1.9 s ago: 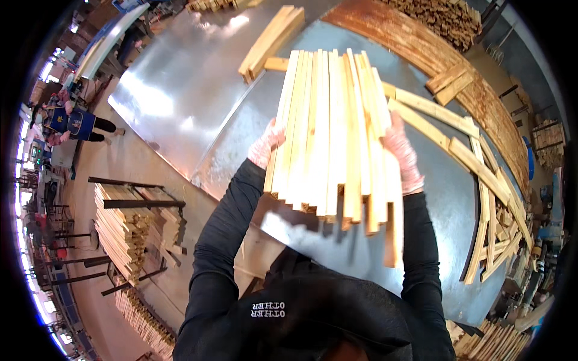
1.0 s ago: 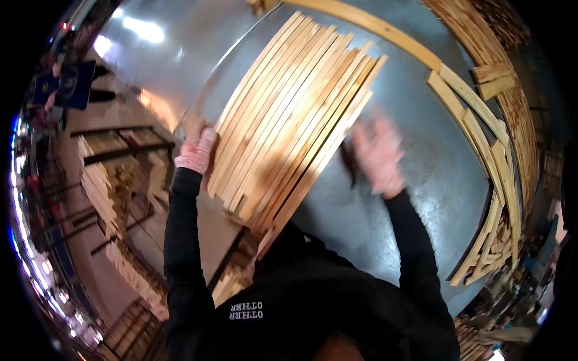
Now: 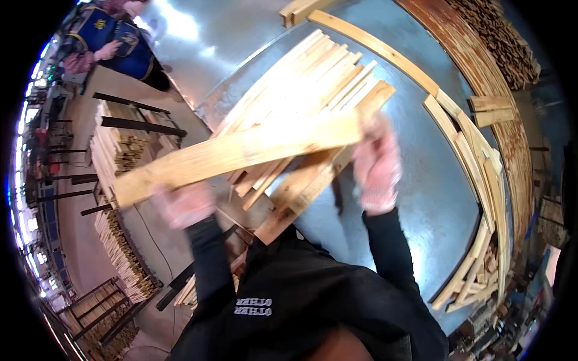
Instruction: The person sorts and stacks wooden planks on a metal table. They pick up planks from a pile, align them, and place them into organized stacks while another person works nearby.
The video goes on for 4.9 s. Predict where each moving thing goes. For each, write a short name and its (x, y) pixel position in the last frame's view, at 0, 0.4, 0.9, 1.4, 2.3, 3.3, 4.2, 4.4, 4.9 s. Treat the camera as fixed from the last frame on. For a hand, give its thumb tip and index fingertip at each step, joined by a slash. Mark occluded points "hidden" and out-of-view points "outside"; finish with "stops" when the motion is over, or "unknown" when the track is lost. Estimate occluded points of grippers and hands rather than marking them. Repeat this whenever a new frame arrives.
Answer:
large bundle of wooden planks: (294, 104) (295, 113) (267, 81) (247, 67) stops
yellowish wooden plank: (239, 152) (163, 126) (258, 125) (300, 148) (307, 124) (307, 124) (315, 111) (305, 112) (300, 96)
long pale wooden plank: (379, 49) (379, 49) (379, 49) (380, 44) (365, 123) (397, 172) (370, 173) stops
pale grained wooden plank: hidden hidden (458, 87) (458, 87) (417, 77) (393, 209) (437, 178) (375, 133) (301, 102)
orange-toned wooden plank: hidden hidden hidden hidden (480, 197) (480, 197) (480, 197) (480, 197) (474, 185)
left hand: (163, 185)/(175, 157) (165, 138)/(165, 123) (224, 178)/(228, 158) (265, 185)/(267, 167) (358, 181)/(360, 145) (386, 191)/(381, 179) (305, 169)/(280, 138) (288, 169)/(268, 148) (260, 156)/(250, 134)
right hand: (393, 135)/(383, 118) (309, 167)/(337, 158) (277, 125)/(305, 122) (392, 73)/(413, 59) (411, 103)/(422, 89) (394, 291)/(413, 297) (432, 168)/(431, 163) (364, 138)/(354, 135) (451, 150)/(465, 157)

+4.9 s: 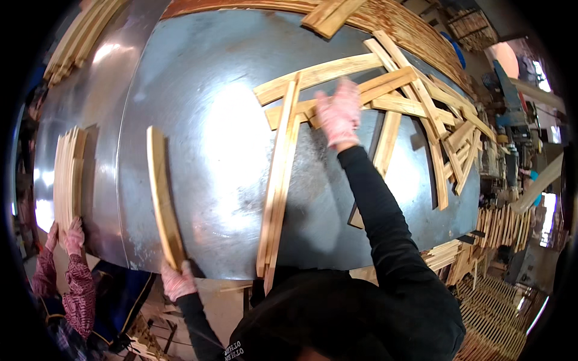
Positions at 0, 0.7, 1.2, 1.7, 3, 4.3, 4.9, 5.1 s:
yellowish wooden plank: (163, 199) (169, 225) (169, 225) hidden hidden hidden hidden hidden
long pale wooden plank: (275, 176) (270, 170) (246, 159) (234, 164) (234, 164) (265, 169) (265, 187) (265, 187)
pale grained wooden plank: (169, 199) (175, 224) (175, 224) hidden hidden hidden hidden hidden
orange-toned wooden plank: (370, 90) (290, 163) (308, 174) (319, 166) (327, 167) (284, 172) (282, 197) (282, 197)
knotty wooden plank: (285, 180) (282, 169) (272, 155) (268, 137) (144, 165) hidden hidden hidden
brownish wooden plank: hidden hidden hidden hidden hidden (336, 73) (200, 162) (223, 157)
small bunch of wooden planks: hidden hidden hidden hidden hidden (370, 85) (359, 84) (350, 71)
left hand: (191, 261)/(169, 255) (285, 230)/(261, 216) (250, 232)/(243, 220) (279, 210)/(256, 190) (160, 203)/(142, 199) (299, 231)/(280, 221) (191, 224)/(181, 221) (209, 226)/(192, 221)
right hand: (311, 98)/(332, 86) (288, 209)/(299, 185) (310, 196)/(307, 187) (322, 175)/(332, 166) (315, 193)/(346, 169) (319, 129)/(330, 106) (382, 129)/(399, 111) (369, 112)/(385, 88)

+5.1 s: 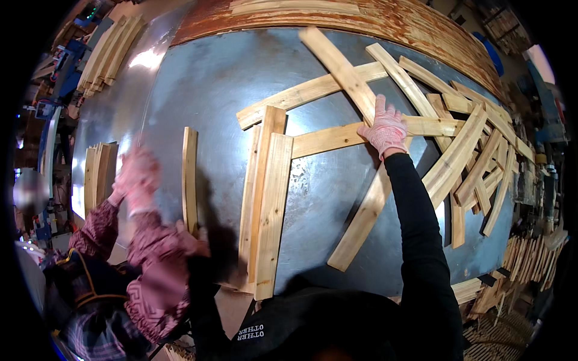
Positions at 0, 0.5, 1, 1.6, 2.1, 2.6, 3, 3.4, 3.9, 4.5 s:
brownish wooden plank: (190, 180) (221, 177) (221, 177) (221, 177) (221, 177) hidden hidden hidden hidden hidden
small bunch of wooden planks: (348, 79) (309, 188) (289, 188) (265, 199) (287, 207) (287, 230) (291, 219) (294, 207) (279, 194) (293, 200)
smooth wooden plank: hidden (439, 156) (439, 156) (407, 169) (396, 226) (248, 176) (222, 230) stops
short wooden plank: hidden (404, 136) (404, 136) (404, 136) (404, 136) (427, 167) (396, 161) (315, 215) (286, 196) (299, 200)
bunch of pale wooden planks: hidden hidden hidden hidden hidden hidden hidden hidden (463, 123) (451, 100)
left hand: (203, 233)/(188, 227) (293, 253)/(262, 228) (288, 253)/(255, 228) (276, 270)/(242, 249) (289, 258)/(259, 238) (253, 250)/(242, 237) (284, 270)/(252, 247) (313, 266)/(277, 237) (295, 253)/(260, 232) (302, 265)/(274, 244)
right hand: (370, 126)/(388, 96) (294, 247)/(313, 225) (381, 139)/(417, 140) (400, 239)/(425, 207) (442, 210)/(434, 198) (411, 179)/(407, 139) (397, 188)/(408, 167) (308, 168)/(315, 180) (367, 179)/(364, 155) (458, 126)/(459, 92)

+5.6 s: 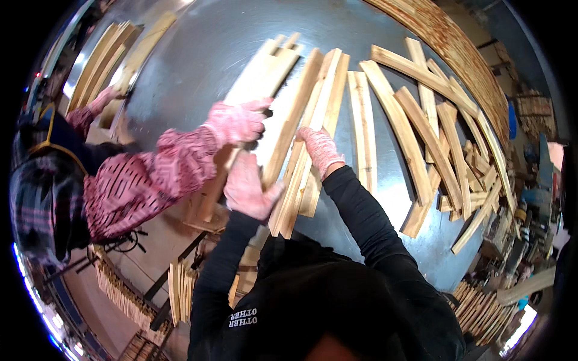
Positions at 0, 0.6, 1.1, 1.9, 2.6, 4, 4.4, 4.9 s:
tan wooden plank: (291, 122) (278, 122) (276, 132) (267, 147) (265, 116) (253, 109) (253, 107) hidden
bunch of pale wooden planks: (312, 140) (337, 123) (301, 123) (281, 148) (280, 126) (268, 112) (265, 108) (149, 53)
streaked wooden plank: (364, 131) (364, 131) (364, 131) (364, 131) (297, 132) (284, 126) (297, 133) (297, 133)
bunch of reddish wooden planks: (432, 144) (432, 144) (432, 144) (432, 144) (432, 144) (386, 99) (391, 119) (394, 123)
left hand: (284, 183)/(252, 156) (268, 173)/(260, 157) (273, 183)/(254, 161) (279, 170)/(265, 151) (291, 183)/(252, 154) (265, 187)/(241, 153) (258, 105)/(285, 115) (229, 131)/(231, 125)
right hand: (299, 134)/(304, 134) (321, 150)/(355, 122) (283, 130)/(304, 125) (279, 166)/(295, 144) (383, 143)/(403, 129) (369, 70)/(385, 47) (376, 103)/(391, 71) (381, 106)/(398, 80)

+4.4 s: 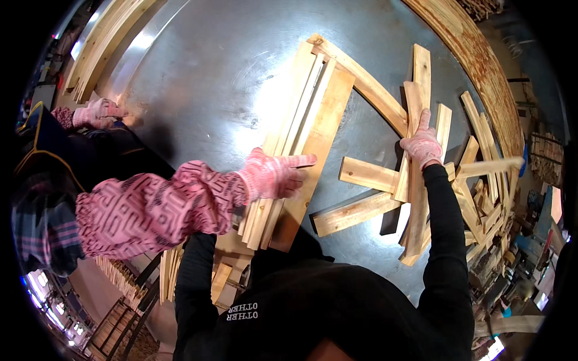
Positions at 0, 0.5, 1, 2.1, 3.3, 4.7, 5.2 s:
bunch of pale wooden planks: (294, 144) (153, 47) (153, 47) (153, 47) hidden hidden hidden
streaked wooden plank: (316, 153) (316, 153) (356, 131) hidden hidden hidden hidden
bunch of reddish wooden planks: (415, 162) (417, 171) (399, 184) (361, 180) (316, 158) (314, 144) (311, 160)
pair of knotty wooden planks: hidden hidden hidden hidden (337, 151) (330, 149) (330, 162)
left hand: (287, 150)/(317, 165) (252, 170)/(253, 156) (368, 193)/(358, 161) (351, 199)/(343, 178) (309, 208)/(269, 164) (251, 231)/(248, 225) (239, 235)/(242, 233)
right hand: (406, 146)/(431, 115) (411, 154)/(436, 127) (405, 179)/(393, 173) (379, 188)/(395, 152) (338, 139)/(339, 142) (346, 38)/(355, 43) (335, 48)/(354, 64)

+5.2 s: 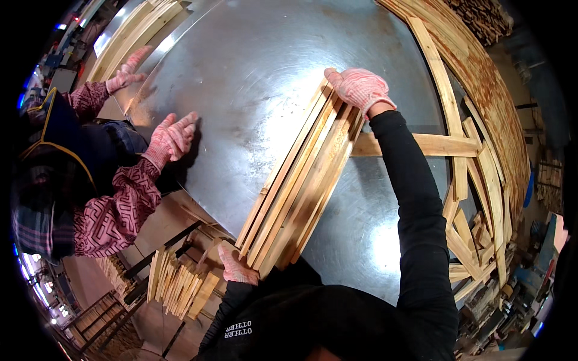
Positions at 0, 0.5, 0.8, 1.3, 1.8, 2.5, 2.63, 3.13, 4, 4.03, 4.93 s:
bunch of reddish wooden planks: (298, 176) (212, 45) (212, 45) (212, 45) (212, 45) (212, 45) (212, 45) (212, 45) hidden hidden hidden
pair of knotty wooden planks: (321, 185) (325, 206) (398, 200) (396, 201) (245, 105) (239, 120) (239, 120) (239, 120) hidden hidden hidden
bunch of long wooden planks: hidden hidden hidden (489, 125) (378, 31) (363, 35) (362, 45) (342, 159) (240, 122) (236, 135) (236, 135)
pair of wide wooden planks: hidden hidden hidden hidden (448, 165) (390, 131) (387, 143) (392, 163) (389, 146) (390, 145) (349, 165)
left hand: (221, 246)/(226, 247) (250, 282)/(233, 266) (312, 301)/(307, 267) (331, 232)/(328, 209) (232, 170)/(213, 145) (376, 53)/(351, 33) (375, 58)/(349, 38) (325, 198)/(325, 188) (248, 173)/(239, 152) (268, 178)/(257, 156) (351, 196)/(343, 188)
right hand: (327, 68)/(347, 86) (422, 130)/(425, 112) (438, 176)/(449, 148) (454, 225)/(476, 201) (386, 86)/(412, 70) (370, 210)/(403, 192) (363, 227)/(397, 210) (316, 195)/(344, 174) (373, 202)/(408, 180) (374, 202)/(408, 179) (445, 178)/(457, 161)

